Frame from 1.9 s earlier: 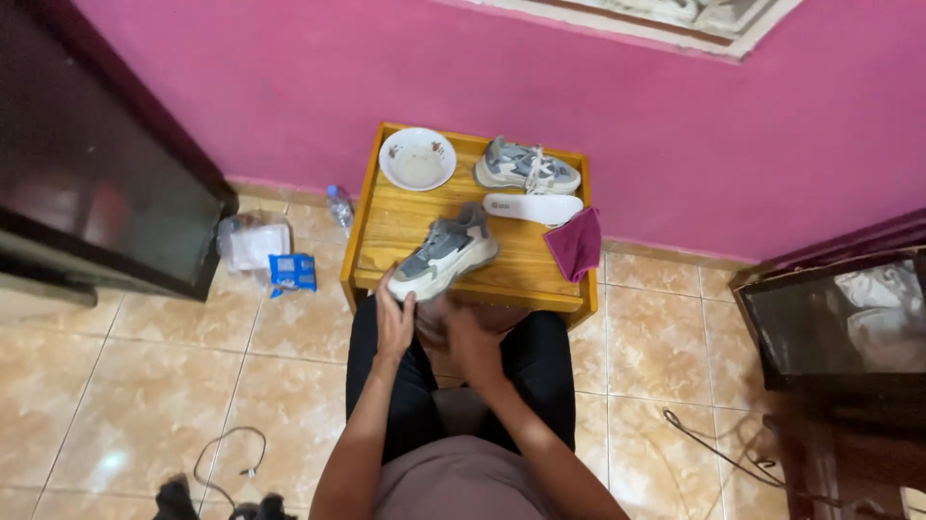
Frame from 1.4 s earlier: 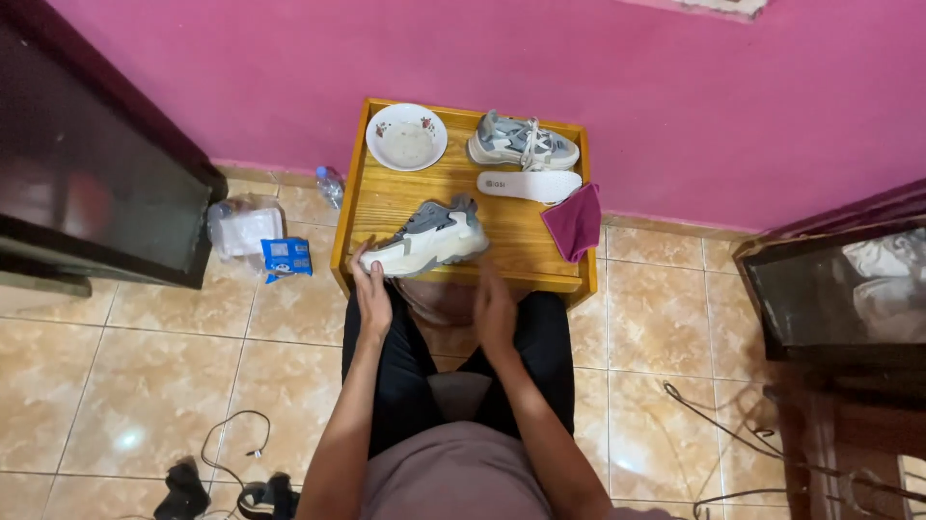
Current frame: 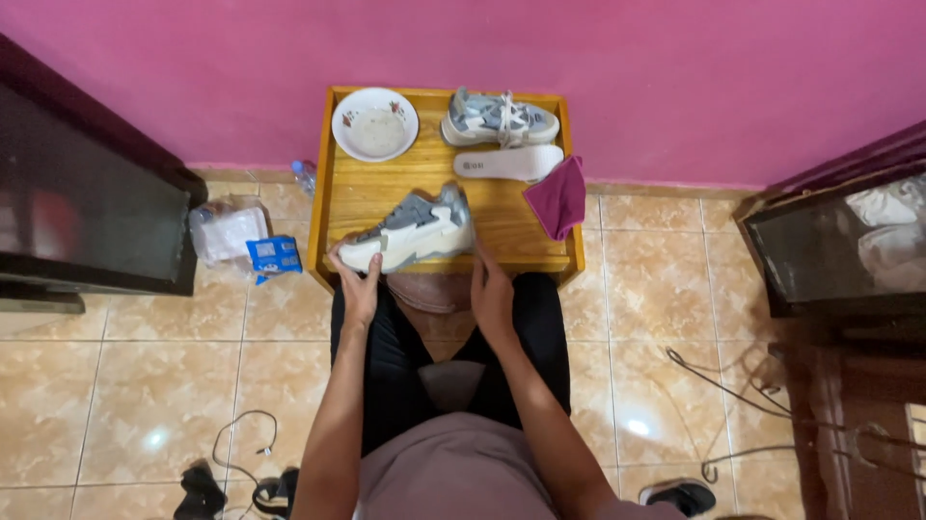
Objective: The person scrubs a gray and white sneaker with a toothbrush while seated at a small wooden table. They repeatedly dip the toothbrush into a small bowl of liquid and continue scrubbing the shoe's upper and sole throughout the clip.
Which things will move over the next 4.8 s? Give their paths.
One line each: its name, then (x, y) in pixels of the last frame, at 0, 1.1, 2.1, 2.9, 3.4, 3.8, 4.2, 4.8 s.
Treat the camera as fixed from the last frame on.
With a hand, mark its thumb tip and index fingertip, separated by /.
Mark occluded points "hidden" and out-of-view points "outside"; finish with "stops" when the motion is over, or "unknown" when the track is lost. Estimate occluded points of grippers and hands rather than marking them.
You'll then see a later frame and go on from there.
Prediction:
toothbrush: (475, 244) hidden (425, 260) (442, 246) (453, 243) (425, 255) (473, 245) (474, 227)
right hand: (479, 259)/(479, 238) (461, 288)/(462, 267) (430, 285)/(426, 252) (443, 273)/(437, 247) (454, 261)/(452, 241) (433, 280)/(424, 257) (475, 265)/(474, 242) (478, 238)/(473, 220)

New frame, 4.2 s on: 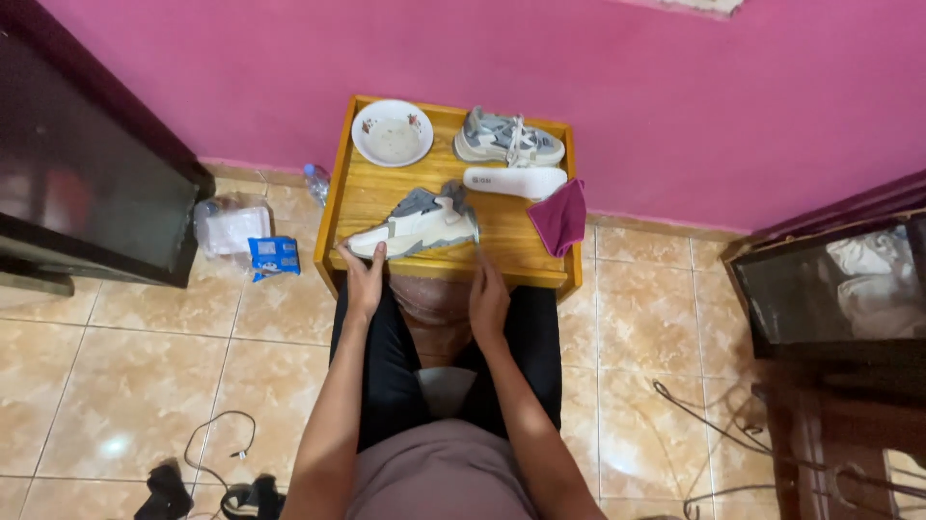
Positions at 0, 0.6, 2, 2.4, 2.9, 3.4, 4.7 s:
toothbrush: (479, 250) (481, 234) (470, 230) (436, 249) (418, 263) (408, 269) (454, 265)
left hand: (383, 233)/(352, 232) (386, 241)/(355, 231) (384, 243)/(354, 234) (384, 239)/(352, 229) (393, 263)/(354, 240) stops
right hand: (480, 269)/(480, 248) (485, 244)/(481, 226) (468, 246)/(467, 223) (435, 268)/(431, 238) (426, 277)/(417, 261) (415, 272)/(411, 263) (459, 292)/(458, 260)

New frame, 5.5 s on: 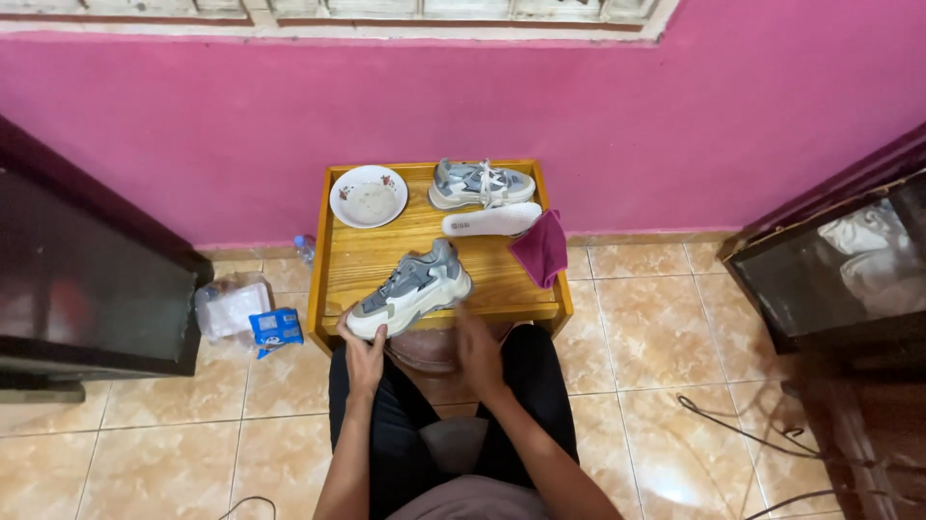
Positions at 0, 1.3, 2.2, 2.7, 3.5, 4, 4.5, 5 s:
toothbrush: (460, 305) (451, 303) (442, 309) (462, 289) (456, 295) (467, 289) (425, 321) (417, 318)
right hand: (457, 326)/(453, 301) (451, 326)/(449, 298) (450, 330)/(439, 318) (463, 309)/(459, 284) (458, 320)/(458, 292) (467, 313)/(465, 281) (424, 335)/(425, 331) (414, 341)/(413, 325)

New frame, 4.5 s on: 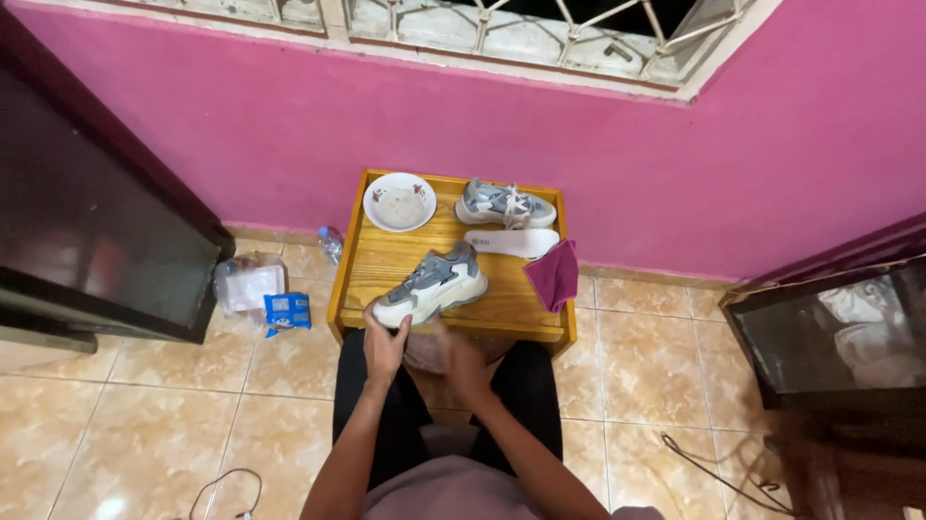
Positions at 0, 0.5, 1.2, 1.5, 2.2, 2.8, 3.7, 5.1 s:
toothbrush: (437, 326) (429, 322) (418, 317) (422, 326) (482, 298) (460, 308) (473, 304) (470, 313)
right hand: (435, 340)/(435, 336) (425, 344)/(426, 329) (413, 328)/(428, 333) (427, 344)/(436, 351) (476, 311)/(476, 293) (456, 325)/(455, 300) (471, 324)/(467, 304) (462, 328)/(465, 305)

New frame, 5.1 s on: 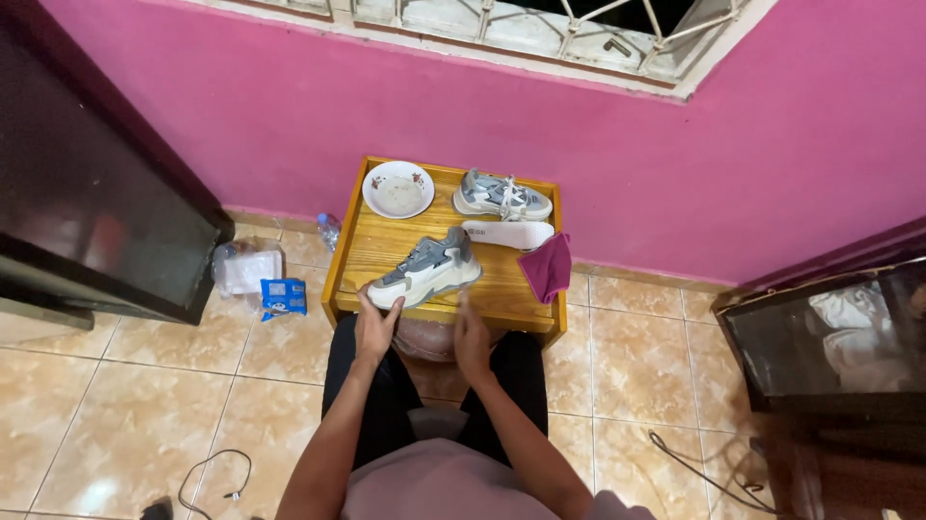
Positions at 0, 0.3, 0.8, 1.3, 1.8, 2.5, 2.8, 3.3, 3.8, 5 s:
toothbrush: (464, 296) (467, 292) (465, 290) (463, 290) (455, 299) (438, 308) (433, 307) (456, 302) (459, 305) (425, 302)
right hand: (456, 311)/(460, 289) (460, 305)/(460, 288) (457, 302)/(461, 276) (459, 305)/(457, 273) (449, 307)/(447, 290) (432, 320)/(430, 302) (429, 327)/(425, 308) (455, 321)/(459, 294) (454, 322)/(459, 298) (433, 319)/(425, 299)

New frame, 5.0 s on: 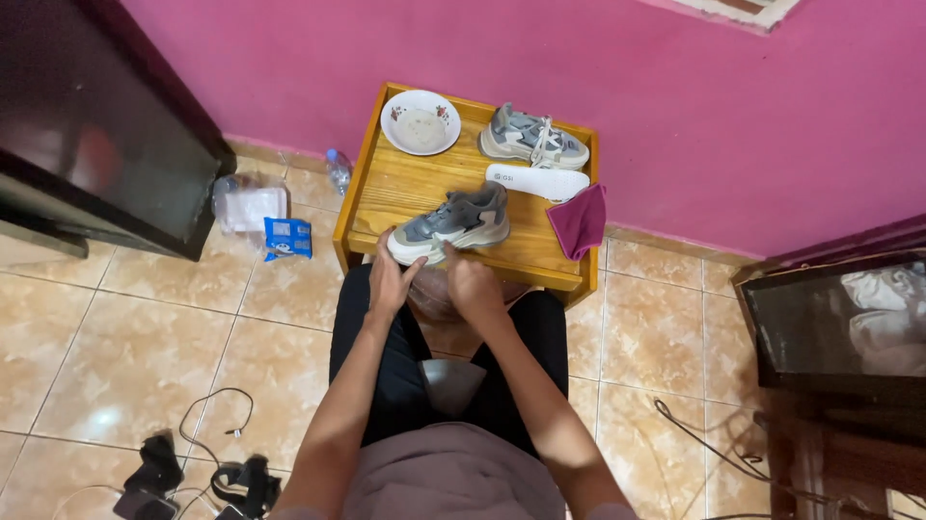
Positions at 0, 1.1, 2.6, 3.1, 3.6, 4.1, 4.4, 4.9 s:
toothbrush: (443, 247) (453, 258) (512, 236) (497, 250) (474, 254) stops
right hand: (451, 266)/(443, 243) (455, 279)/(450, 254) (507, 256)/(512, 232) (489, 261)/(495, 238) (469, 270)/(472, 244) (477, 263)/(484, 240) (466, 270)/(470, 255) (475, 265)/(467, 272)

